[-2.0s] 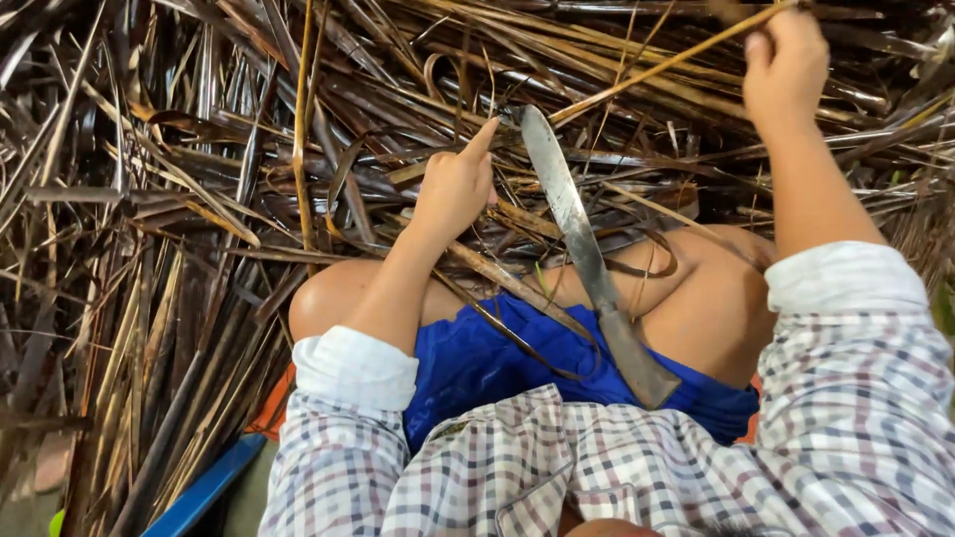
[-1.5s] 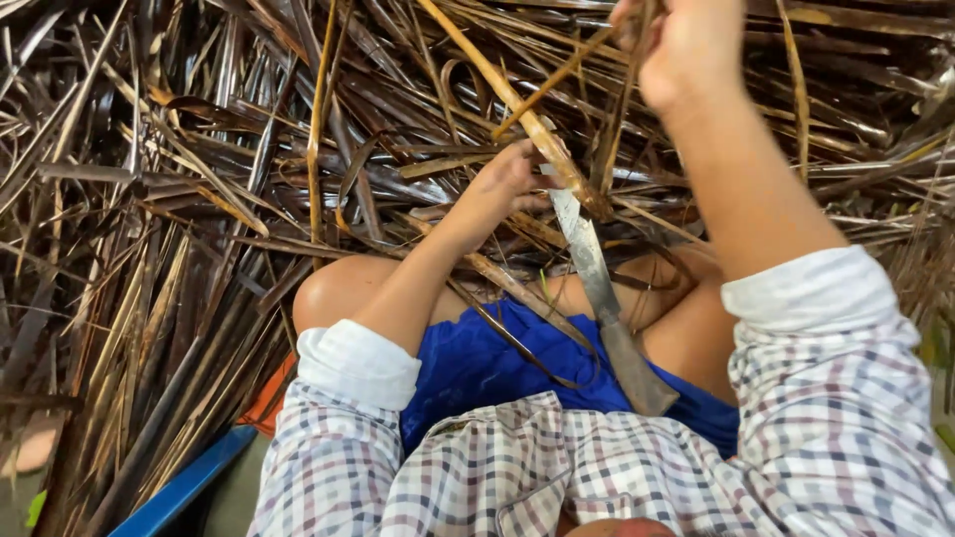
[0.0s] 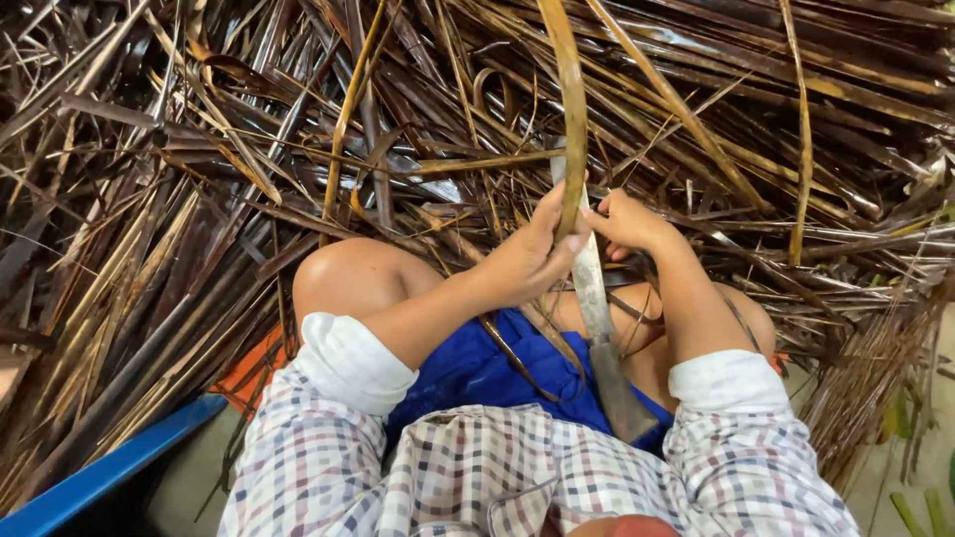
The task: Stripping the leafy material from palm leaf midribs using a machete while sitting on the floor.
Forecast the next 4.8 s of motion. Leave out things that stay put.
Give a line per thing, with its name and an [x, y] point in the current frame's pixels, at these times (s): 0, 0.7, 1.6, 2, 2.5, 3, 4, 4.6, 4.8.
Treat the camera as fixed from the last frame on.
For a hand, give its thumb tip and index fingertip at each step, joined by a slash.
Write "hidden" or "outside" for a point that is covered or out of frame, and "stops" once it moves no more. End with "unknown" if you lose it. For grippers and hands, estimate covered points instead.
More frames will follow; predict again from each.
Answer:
machete: [592, 295] [594, 249] [533, 251] [569, 231] [555, 230] [553, 228] [542, 236] [559, 231] [561, 229]
palm leaflet with thin midrib: [571, 119] [493, 80] [383, 53] [667, 119] [724, 148] [718, 157] [699, 164] [624, 135] [657, 145]
left hand: [580, 244]/[584, 179] [489, 142]/[511, 127] [412, 81]/[419, 62] [540, 192]/[542, 187] [542, 209]/[541, 206] [530, 220]/[527, 219] [498, 219]/[527, 207] [543, 208]/[546, 208] [544, 201]/[553, 208]
right hand: [581, 216]/[599, 220] [586, 223]/[579, 190] [543, 280]/[528, 251] [564, 255]/[590, 179] [559, 262]/[580, 180] [563, 261]/[576, 183] [560, 280]/[554, 203] [566, 268]/[568, 187] [568, 266]/[576, 187]

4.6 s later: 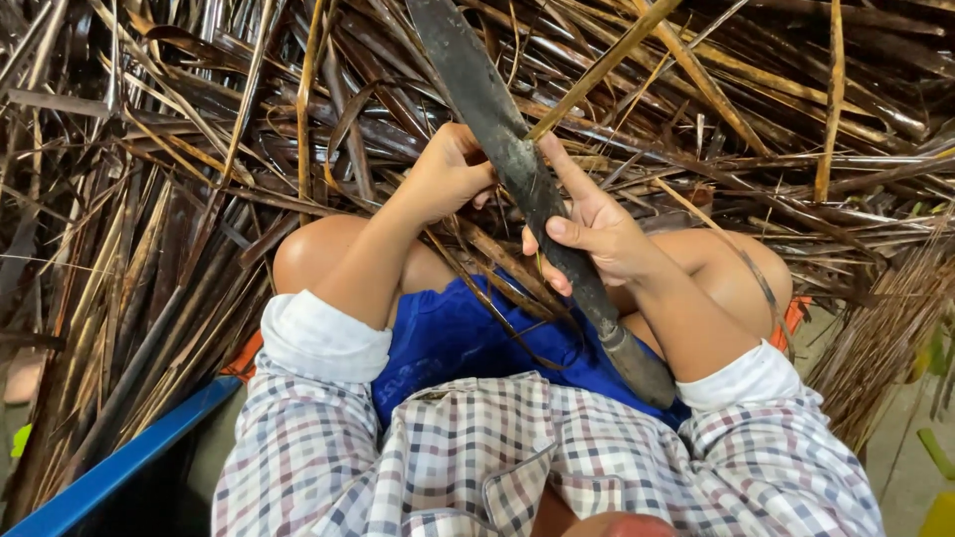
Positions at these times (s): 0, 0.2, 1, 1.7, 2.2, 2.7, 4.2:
machete: [531, 191] [533, 188] [537, 191] [617, 178] [676, 151] [683, 142] [591, 129]
palm leaflet with thin midrib: [604, 67] [643, 75] [607, 72] [635, 90] [618, 98] [509, 134] [750, 45]
left hand: [520, 163]/[524, 163] [520, 155]/[530, 162] [530, 162]/[521, 180] [516, 169]/[508, 195] [409, 161]/[419, 176] [155, 222]/[176, 213] [556, 127]/[565, 123]
right hand: [546, 230]/[544, 137] [549, 227]/[553, 136] [544, 217]/[546, 137] [610, 152]/[635, 80] [690, 101]/[742, 42] [699, 96]/[745, 41] [592, 192]/[633, 95]

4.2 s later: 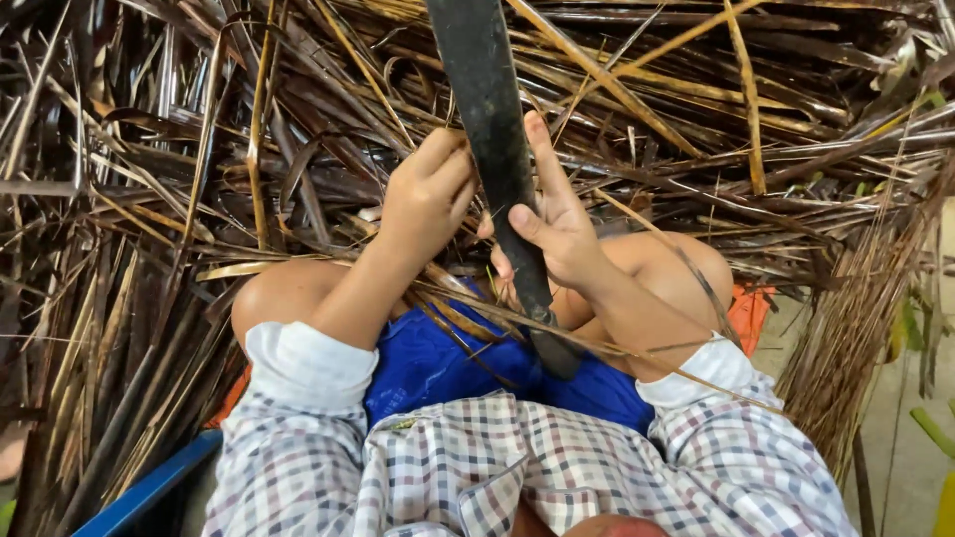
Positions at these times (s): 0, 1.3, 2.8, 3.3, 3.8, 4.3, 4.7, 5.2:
machete: [501, 157] [474, 177] [567, 152] [607, 148] [613, 139] [626, 137] [627, 138] [635, 143]
palm leaflet with thin midrib: [627, 67] [572, 99] [603, 81] [591, 85] [575, 102] [526, 128] [490, 161] [438, 179]
left hand: [475, 158]/[482, 154] [442, 174]/[451, 175] [398, 134]/[424, 128] [377, 131]/[395, 125] [349, 152]/[372, 143] [286, 210]/[306, 205] [243, 270]/[276, 259] [178, 291]/[205, 285]
right hand: [511, 214]/[537, 122] [484, 214]/[512, 132] [563, 160]/[606, 88] [608, 141]/[657, 70] [613, 142]/[663, 73] [627, 134]/[680, 68] [630, 134]/[680, 69] [646, 127]/[695, 63]

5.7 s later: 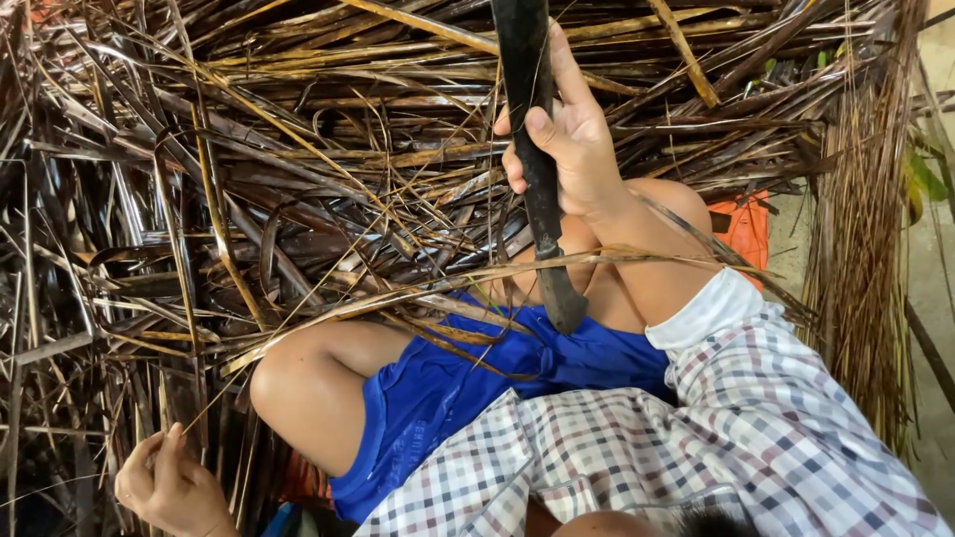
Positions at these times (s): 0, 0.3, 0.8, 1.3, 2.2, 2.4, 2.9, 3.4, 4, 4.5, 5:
machete: [533, 119] [558, 120] [415, 166] [404, 176] [456, 158] [456, 156] [461, 153] [460, 153] [479, 147] [467, 154] [452, 165]
palm leaflet with thin midrib: [366, 261] [343, 282] [401, 166] [415, 152] [391, 202] [384, 223] [366, 260] [346, 283] [236, 402] [220, 263] [420, 173]
left hand: [165, 444]/[179, 425] [150, 478]/[153, 469] [347, 214]/[351, 207] [395, 185]/[408, 177] [299, 298]/[310, 286] [280, 327]/[288, 318] [241, 384]/[255, 373] [220, 425]/[232, 413] [171, 475]/[178, 469] [239, 235]/[232, 233] [414, 189]/[404, 161]
right hand: [530, 115]/[554, 28] [555, 93]/[594, 8] [442, 219]/[445, 126] [432, 221]/[422, 143] [461, 186]/[467, 102] [462, 186]/[468, 104] [467, 183]/[473, 99] [467, 183]/[472, 98] [477, 162]/[493, 75] [467, 178]/[465, 101] [463, 196]/[447, 131]

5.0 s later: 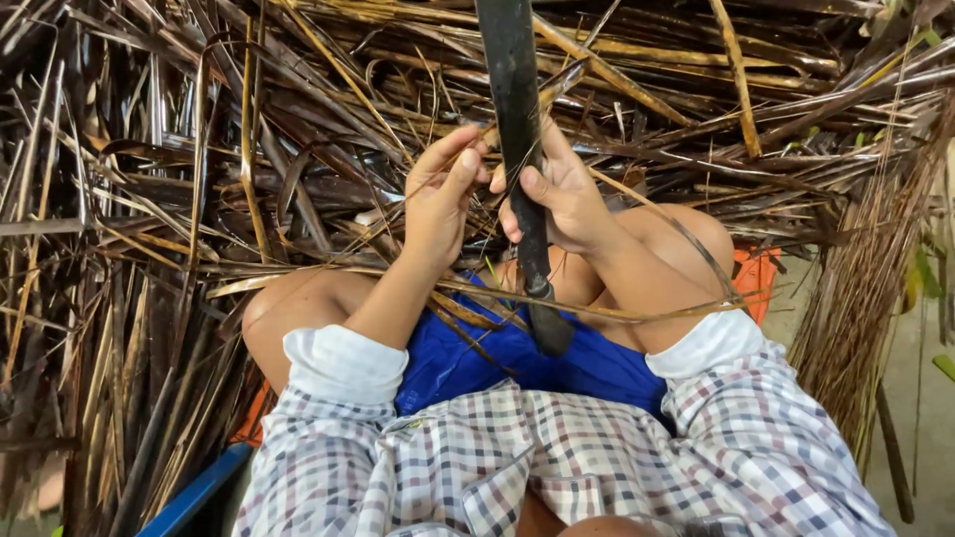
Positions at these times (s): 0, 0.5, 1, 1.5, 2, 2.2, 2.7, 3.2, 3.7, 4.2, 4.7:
machete: [519, 142] [553, 140] [513, 150] [457, 166] [452, 171] [450, 172] [468, 169] [532, 152] [592, 145] [444, 179] [447, 179]
palm leaflet with thin midrib: [485, 142] [502, 207] [476, 162] [429, 174] [424, 177] [423, 178] [434, 176] [428, 171] [274, 127] [401, 173] [405, 176]
left hand: [476, 155]/[472, 126] [483, 250]/[490, 216] [466, 172]/[471, 155] [441, 178]/[453, 172] [432, 183]/[448, 186] [434, 184]/[447, 191] [433, 190]/[448, 189] [410, 185]/[434, 173] [278, 156]/[299, 136] [412, 179]/[437, 180] [415, 184]/[439, 183]
right hand: [523, 175]/[522, 108] [549, 146]/[567, 76] [512, 180]/[529, 108] [477, 222]/[481, 145] [473, 233]/[474, 152] [472, 237]/[474, 153] [485, 230]/[485, 155] [529, 176]/[546, 106] [590, 126]/[610, 72] [465, 229]/[482, 131] [469, 225]/[478, 134]

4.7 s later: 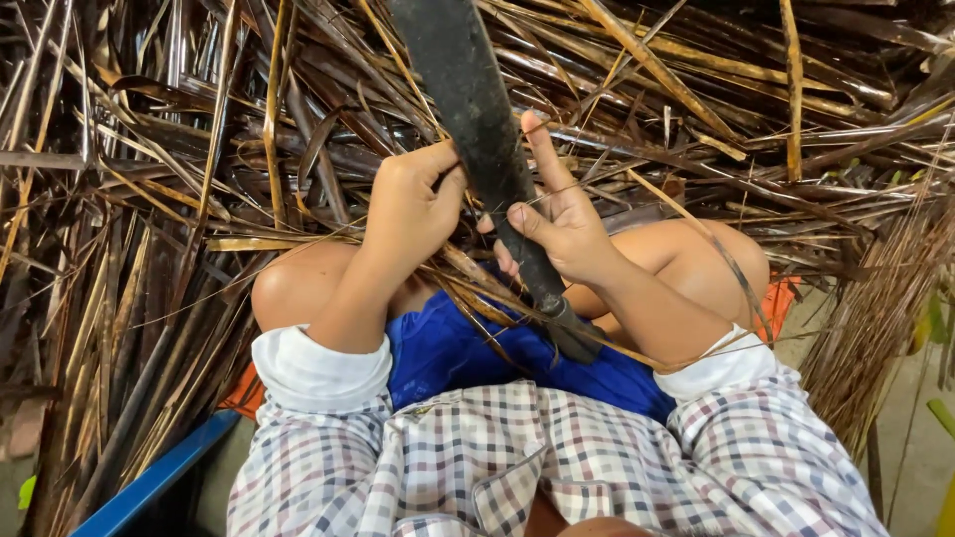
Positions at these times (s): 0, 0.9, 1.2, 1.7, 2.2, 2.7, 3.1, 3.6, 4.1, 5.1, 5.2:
machete: [495, 161] [505, 156] [500, 156] [569, 156] [547, 157] [539, 160] [592, 152] [596, 153] [582, 155] [508, 229] [509, 228]
palm leaflet with thin midrib: [452, 152] [463, 145] [465, 155] [465, 156] [477, 155] [474, 157] [473, 159] [476, 162] [448, 141] [456, 147] [457, 153]
left hand: [462, 162]/[488, 164] [461, 159]/[469, 146] [465, 169]/[472, 160] [444, 168]/[460, 159] [466, 167]/[474, 152] [466, 170]/[475, 159] [438, 167]/[467, 156] [440, 172]/[470, 161] [419, 158]/[438, 146] [445, 161]/[451, 155] [448, 164]/[450, 161]
right hand: [512, 213]/[535, 117] [520, 215]/[545, 111] [517, 215]/[530, 122] [570, 190]/[601, 98] [550, 203]/[571, 107] [542, 209]/[567, 115] [586, 185]/[627, 96] [590, 177]/[629, 90] [571, 138]/[611, 71] [508, 227]/[511, 188] [532, 219]/[539, 214]

